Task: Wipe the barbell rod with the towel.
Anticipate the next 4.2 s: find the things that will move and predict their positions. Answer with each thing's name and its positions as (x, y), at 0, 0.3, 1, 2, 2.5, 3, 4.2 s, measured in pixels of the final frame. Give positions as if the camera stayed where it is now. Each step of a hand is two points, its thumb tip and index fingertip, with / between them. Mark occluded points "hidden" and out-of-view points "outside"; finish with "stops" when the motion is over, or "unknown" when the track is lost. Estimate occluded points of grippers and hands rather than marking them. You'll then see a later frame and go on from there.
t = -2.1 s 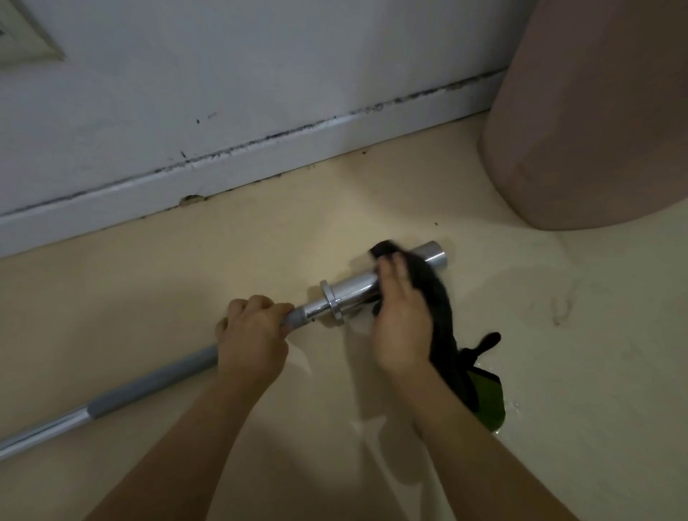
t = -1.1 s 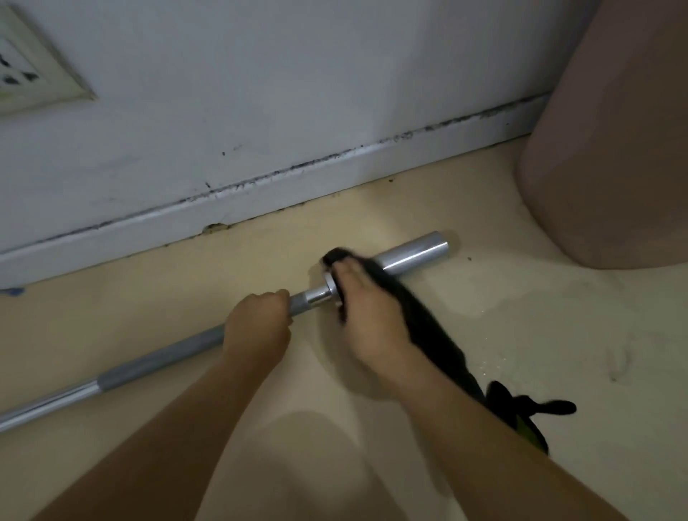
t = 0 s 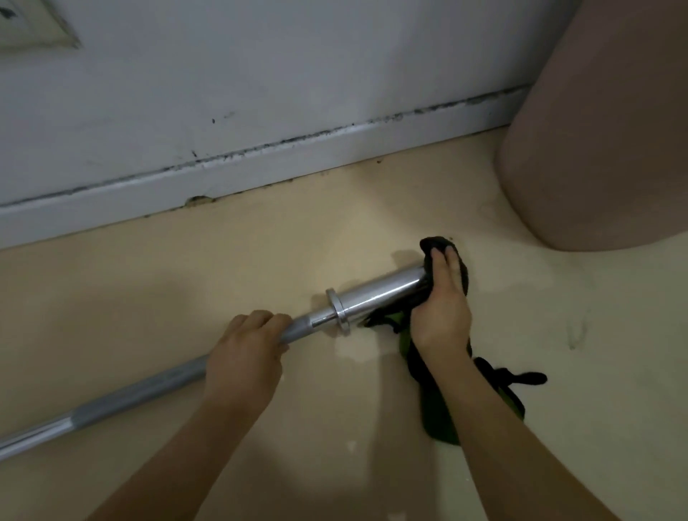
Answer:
green and dark grey towel: (428, 371) (440, 351) (401, 330) (410, 343) (422, 356) (408, 334) (428, 344)
silver barbell rod: (13, 445) (5, 430) (2, 399) outside outside outside (34, 408)
left hand: (277, 357)/(284, 335) (260, 325)/(281, 299) (256, 301)/(275, 281) (259, 305)/(278, 294) (258, 312)/(277, 297) (257, 312)/(277, 291) (255, 314)/(280, 292)
right hand: (437, 300)/(442, 246) (386, 306)/(379, 253) (413, 269)/(442, 230) (303, 308)/(295, 261) (332, 339)/(317, 294) (331, 319)/(304, 274) (437, 249)/(438, 217)

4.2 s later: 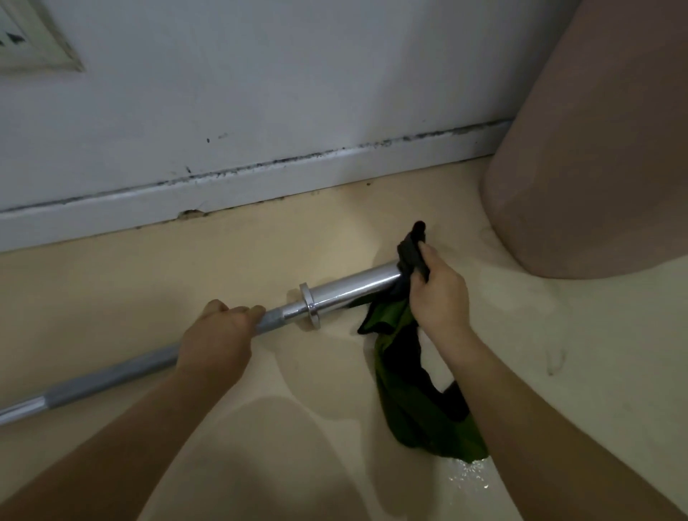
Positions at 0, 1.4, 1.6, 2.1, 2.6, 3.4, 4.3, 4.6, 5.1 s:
green and dark grey towel: (406, 365) (331, 433) (203, 453) outside outside outside outside outside outside
silver barbell rod: (5, 416) outside outside outside outside outside outside outside outside
left hand: (236, 329)/(263, 307) (284, 429)/(279, 431) outside unknown
right hand: (418, 272)/(420, 241) (253, 368)/(246, 328) (184, 391)/(149, 338) outside outside outside outside outside outside

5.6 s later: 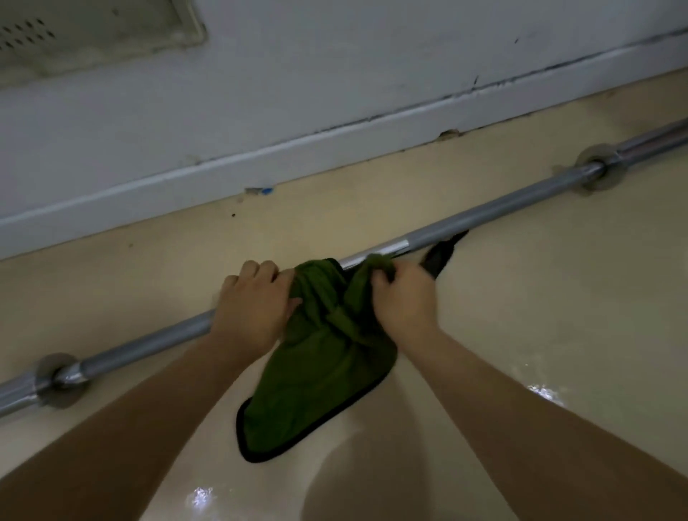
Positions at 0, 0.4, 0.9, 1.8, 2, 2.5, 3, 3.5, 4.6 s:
green and dark grey towel: (328, 344) (278, 364) (284, 381) (242, 430) (186, 489) (182, 492) (261, 459) outside (258, 506)
silver barbell rod: (360, 261) (359, 275) (372, 299) (387, 342) (396, 352) (404, 348) (379, 377) (372, 401) (398, 377)
left hand: (299, 302)/(288, 281) (218, 352)/(210, 335) (282, 359)/(266, 334) (210, 434)/(201, 420) (147, 495)/(137, 485) outside/(129, 473) (257, 467)/(245, 403) outside/(184, 463) outside
right hand: (380, 265)/(377, 276) (281, 320)/(283, 289) (329, 314)/(329, 322) (340, 362)/(347, 355) (342, 379)/(351, 372) (350, 380)/(350, 371) (284, 448)/(267, 392) (215, 489)/(171, 444) (207, 495)/(228, 425)

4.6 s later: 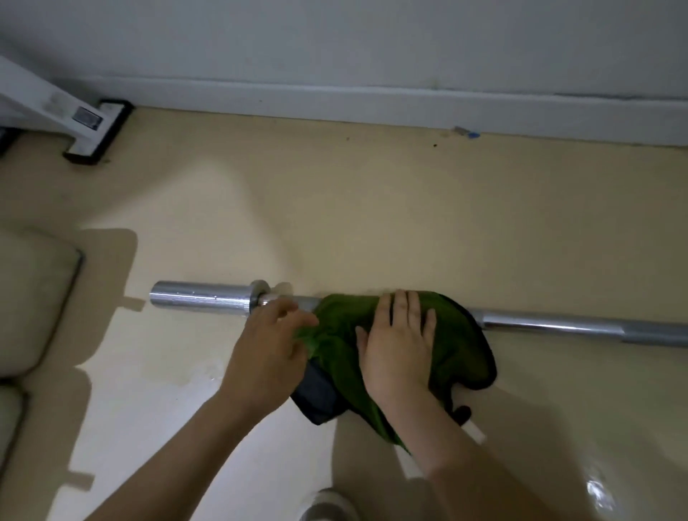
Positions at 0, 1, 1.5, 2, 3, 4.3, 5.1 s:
green and dark grey towel: (392, 349) (352, 352) (378, 354) (416, 352) (307, 335) (142, 399) (125, 385)
silver barbell rod: (550, 323) (524, 335) (511, 334) (501, 328) (476, 330) (320, 357) (320, 357)
left hand: (301, 343)/(315, 321) (240, 328)/(260, 321) (243, 339)/(266, 299) (246, 336)/(265, 304) (235, 316)/(245, 307) (155, 397)/(162, 377) (79, 368)/(93, 357)
right hand: (359, 324)/(385, 291) (267, 320)/(270, 299) (323, 331)/(325, 303) (374, 333)/(373, 313) (255, 333)/(257, 298) (144, 385)/(139, 376) (199, 343)/(189, 339)

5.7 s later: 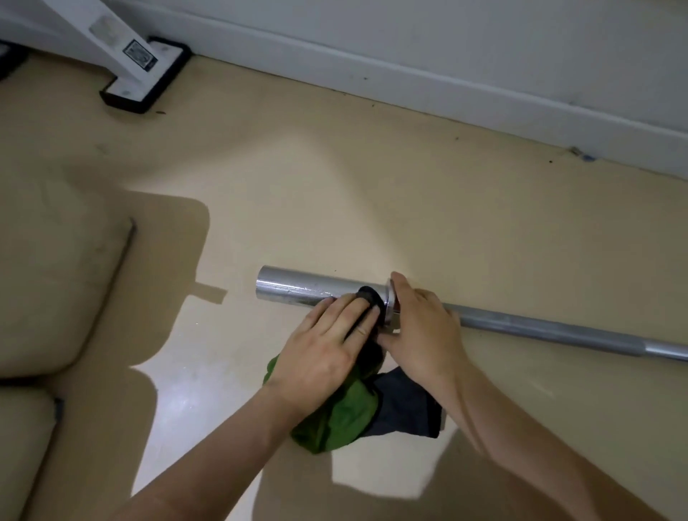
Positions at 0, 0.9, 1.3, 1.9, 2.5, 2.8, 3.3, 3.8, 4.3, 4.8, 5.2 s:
green and dark grey towel: (349, 397) (333, 375) (330, 373) (351, 378) (322, 425) (315, 421) (295, 460) (310, 324) (295, 308) (313, 296) (293, 287)
silver barbell rod: (677, 351) (641, 332) (629, 332) (683, 309) (683, 309) (683, 309) (683, 309) (683, 309) (627, 277) (634, 257) (646, 243)
left hand: (354, 339)/(371, 306) (323, 310)/(333, 274) (310, 301)/(314, 264) (322, 330)/(325, 288) (271, 483)/(286, 440) (282, 399)/(279, 365) (165, 422)/(114, 417) (369, 272)/(369, 244) (308, 250)/(314, 215) (322, 231)/(328, 199) (285, 228)/(289, 192)
right hand: (373, 329)/(394, 269) (379, 310)/(389, 270) (378, 311)/(388, 267) (370, 280)/(378, 259) (377, 462)/(388, 436) (332, 387)/(332, 379) (412, 384)/(415, 351) (388, 251)/(384, 237) (411, 256)/(405, 247) (406, 226)/(404, 233) (421, 221)/(404, 192)

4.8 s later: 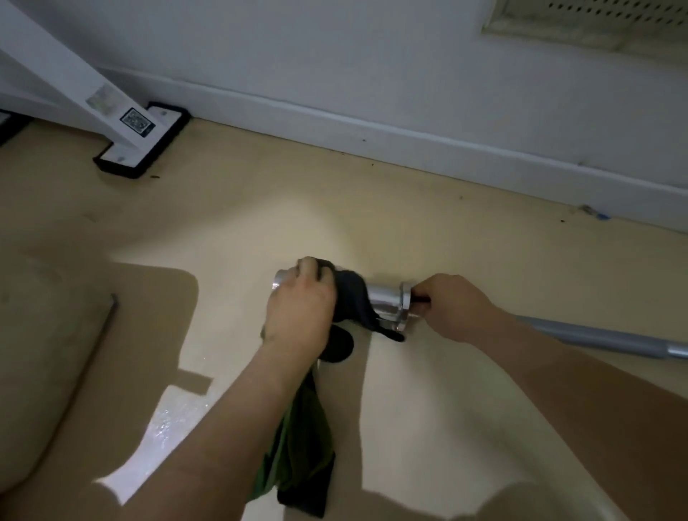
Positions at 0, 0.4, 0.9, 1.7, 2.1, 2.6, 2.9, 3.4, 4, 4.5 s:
green and dark grey towel: (310, 387) (287, 373) (304, 364) (338, 367) (379, 372) (465, 381) (541, 377) outside outside hidden
silver barbell rod: (682, 351) outside outside outside outside outside (687, 365) (602, 357) (569, 361) (569, 361)
left hand: (320, 309)/(326, 273) (279, 304)/(284, 264) (285, 293)/(280, 243) (306, 307)/(309, 274) (336, 309)/(355, 256) (410, 359)/(422, 329) (468, 369)/(490, 316) outside/(679, 385) outside unknown
right hand: (412, 301)/(410, 306) (429, 297)/(408, 263) (439, 287)/(409, 268) (371, 299)/(363, 252) (399, 286)/(394, 270) (448, 331)/(435, 309) (610, 364)/(586, 311) outside outside outside

